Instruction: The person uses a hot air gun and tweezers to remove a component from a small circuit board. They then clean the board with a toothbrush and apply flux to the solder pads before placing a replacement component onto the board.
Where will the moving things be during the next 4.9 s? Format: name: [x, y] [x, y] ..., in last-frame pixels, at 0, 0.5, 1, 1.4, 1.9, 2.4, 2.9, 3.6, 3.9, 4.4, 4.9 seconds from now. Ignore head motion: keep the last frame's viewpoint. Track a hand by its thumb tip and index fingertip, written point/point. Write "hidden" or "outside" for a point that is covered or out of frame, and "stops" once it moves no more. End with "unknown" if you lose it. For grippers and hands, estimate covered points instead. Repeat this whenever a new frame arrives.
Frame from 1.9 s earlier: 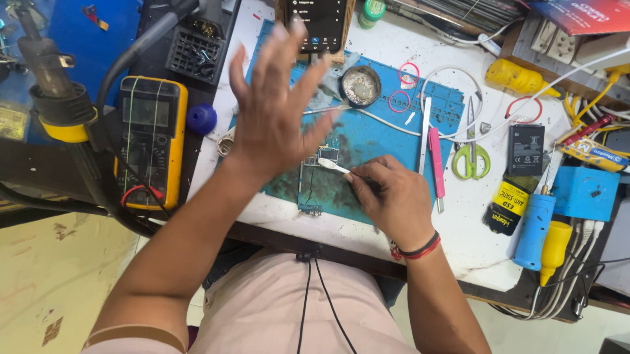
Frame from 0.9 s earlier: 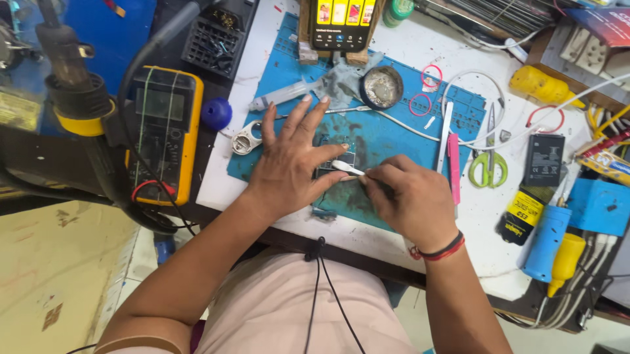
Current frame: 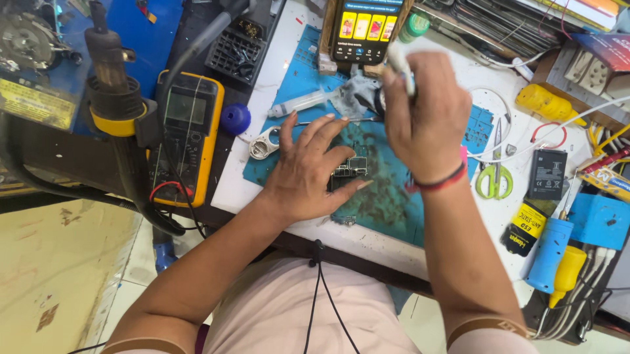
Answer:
white toothbrush: [402, 67] [391, 176] [363, 177] [362, 175] [412, 186] [384, 181] [358, 184] [354, 175] [355, 175] [359, 192] [361, 181]
small phone circuit board: [349, 169] [351, 171] [349, 176] [348, 174] [349, 182] [349, 187] [345, 185] [342, 184] [343, 184] [348, 183] [349, 187]
left hand: [361, 187]/[350, 157] [354, 189]/[356, 147] [351, 190]/[356, 154] [351, 191]/[356, 149] [353, 187]/[340, 142] [361, 212]/[343, 163] [351, 207]/[342, 165] stops
right hand: [391, 76]/[398, 68] [400, 188]/[399, 176] [386, 191]/[380, 183] [377, 186]/[374, 176] [414, 202]/[419, 188] [394, 211]/[389, 186] [375, 222]/[362, 187] [371, 219]/[360, 184] [370, 220]/[360, 184] [373, 223]/[361, 189] [375, 228]/[364, 192]

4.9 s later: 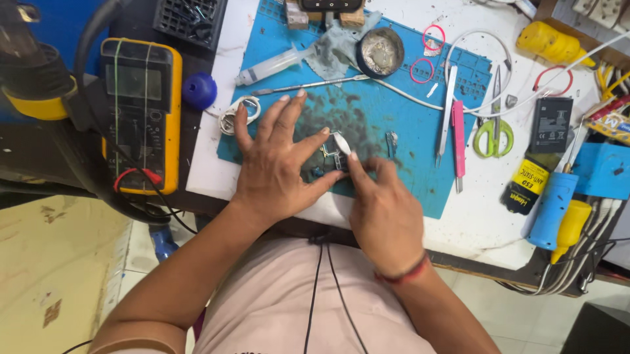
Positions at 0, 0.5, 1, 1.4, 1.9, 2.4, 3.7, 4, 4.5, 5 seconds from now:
white toothbrush: [346, 150] [371, 141] [350, 158] [349, 160] [370, 154] [355, 160] [356, 156] [360, 161] [367, 159] [355, 159]
right hand: [365, 199]/[350, 161] [378, 165]/[377, 146] [367, 181]/[358, 162] [372, 179]/[359, 164] [383, 176]/[374, 159] [382, 180]/[370, 162] [378, 178]/[367, 162] [383, 181]/[370, 164] [380, 182]/[368, 167] [374, 181]/[363, 167]

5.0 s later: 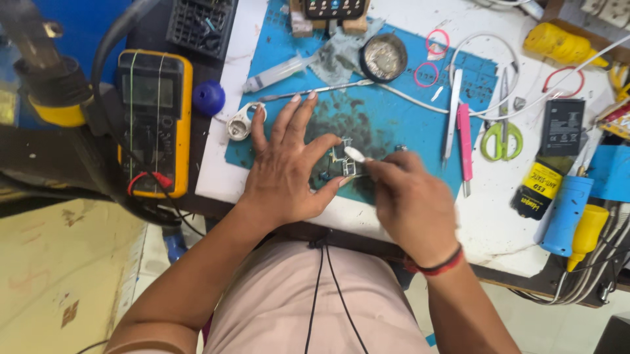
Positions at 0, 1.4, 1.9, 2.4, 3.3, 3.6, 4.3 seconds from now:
white toothbrush: [361, 158] [360, 173] [368, 156] [360, 170] [366, 157] [369, 168] [360, 160]

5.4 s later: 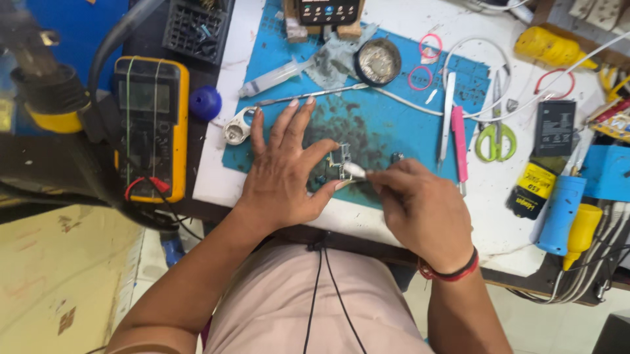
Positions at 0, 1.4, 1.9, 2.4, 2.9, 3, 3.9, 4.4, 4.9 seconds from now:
white toothbrush: [361, 174] [351, 162] [358, 159] [381, 154] [361, 168] [361, 162] [353, 159] [353, 158] [347, 160]
right hand: [376, 184]/[366, 172] [378, 176]/[362, 166] [387, 175]/[368, 164] [400, 177]/[384, 162] [384, 188]/[369, 173] [380, 188]/[365, 173] [371, 181]/[357, 162] [369, 183]/[356, 165] [364, 185]/[352, 169]

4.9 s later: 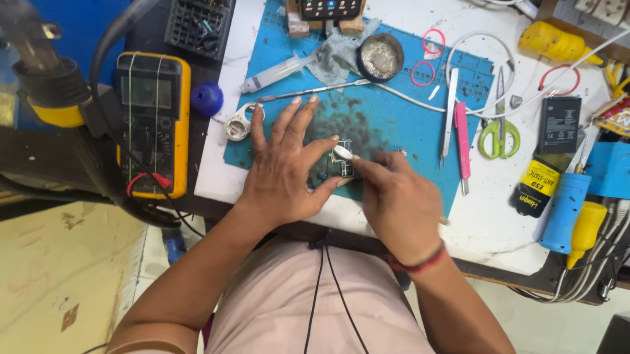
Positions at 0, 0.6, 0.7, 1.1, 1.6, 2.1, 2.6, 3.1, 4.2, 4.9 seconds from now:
white toothbrush: [349, 156] [352, 158] [358, 176] [365, 169] [353, 173] [355, 165] [497, 138] [526, 133] stops
pink-handled blade knife: [463, 141] [463, 141] [463, 141] [463, 141] [463, 141] [463, 141] [463, 141] [492, 128] hidden [418, 197]
right hand: [366, 181]/[354, 165] [374, 187]/[360, 170] [380, 192]/[367, 176] [383, 187]/[372, 172] [372, 193]/[362, 180] [370, 186]/[361, 173] [489, 148]/[493, 142] [484, 152]/[494, 156] [363, 171]/[360, 161] [363, 174]/[357, 163]

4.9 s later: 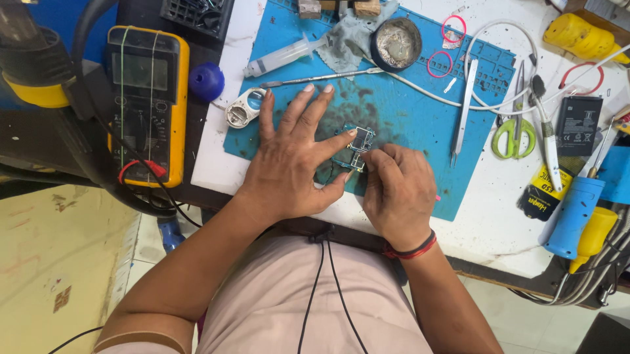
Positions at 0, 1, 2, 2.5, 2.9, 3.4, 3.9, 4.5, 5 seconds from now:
small phone circuit board: [358, 149] [359, 149] [361, 150] [360, 146] [358, 144] [357, 144] [366, 137] [383, 115] [383, 115]
pink-handled blade knife: [435, 198] [438, 195] [440, 195] [441, 193] [440, 194] hidden hidden [476, 91] [476, 91]
left hand: [347, 179]/[352, 136] [346, 179]/[353, 136] [347, 180]/[354, 137] [347, 180]/[354, 136] [346, 178]/[353, 135] [341, 179]/[349, 119] [342, 171]/[345, 123] [345, 169]/[350, 134] [358, 177]/[355, 129]
right hand: [374, 168]/[369, 156] [375, 166]/[371, 155] [375, 175]/[367, 164] [375, 176]/[366, 163] [371, 174]/[364, 163] [363, 175]/[385, 138] [380, 175]/[382, 158] [386, 256]/[392, 257] [407, 272]/[426, 263]

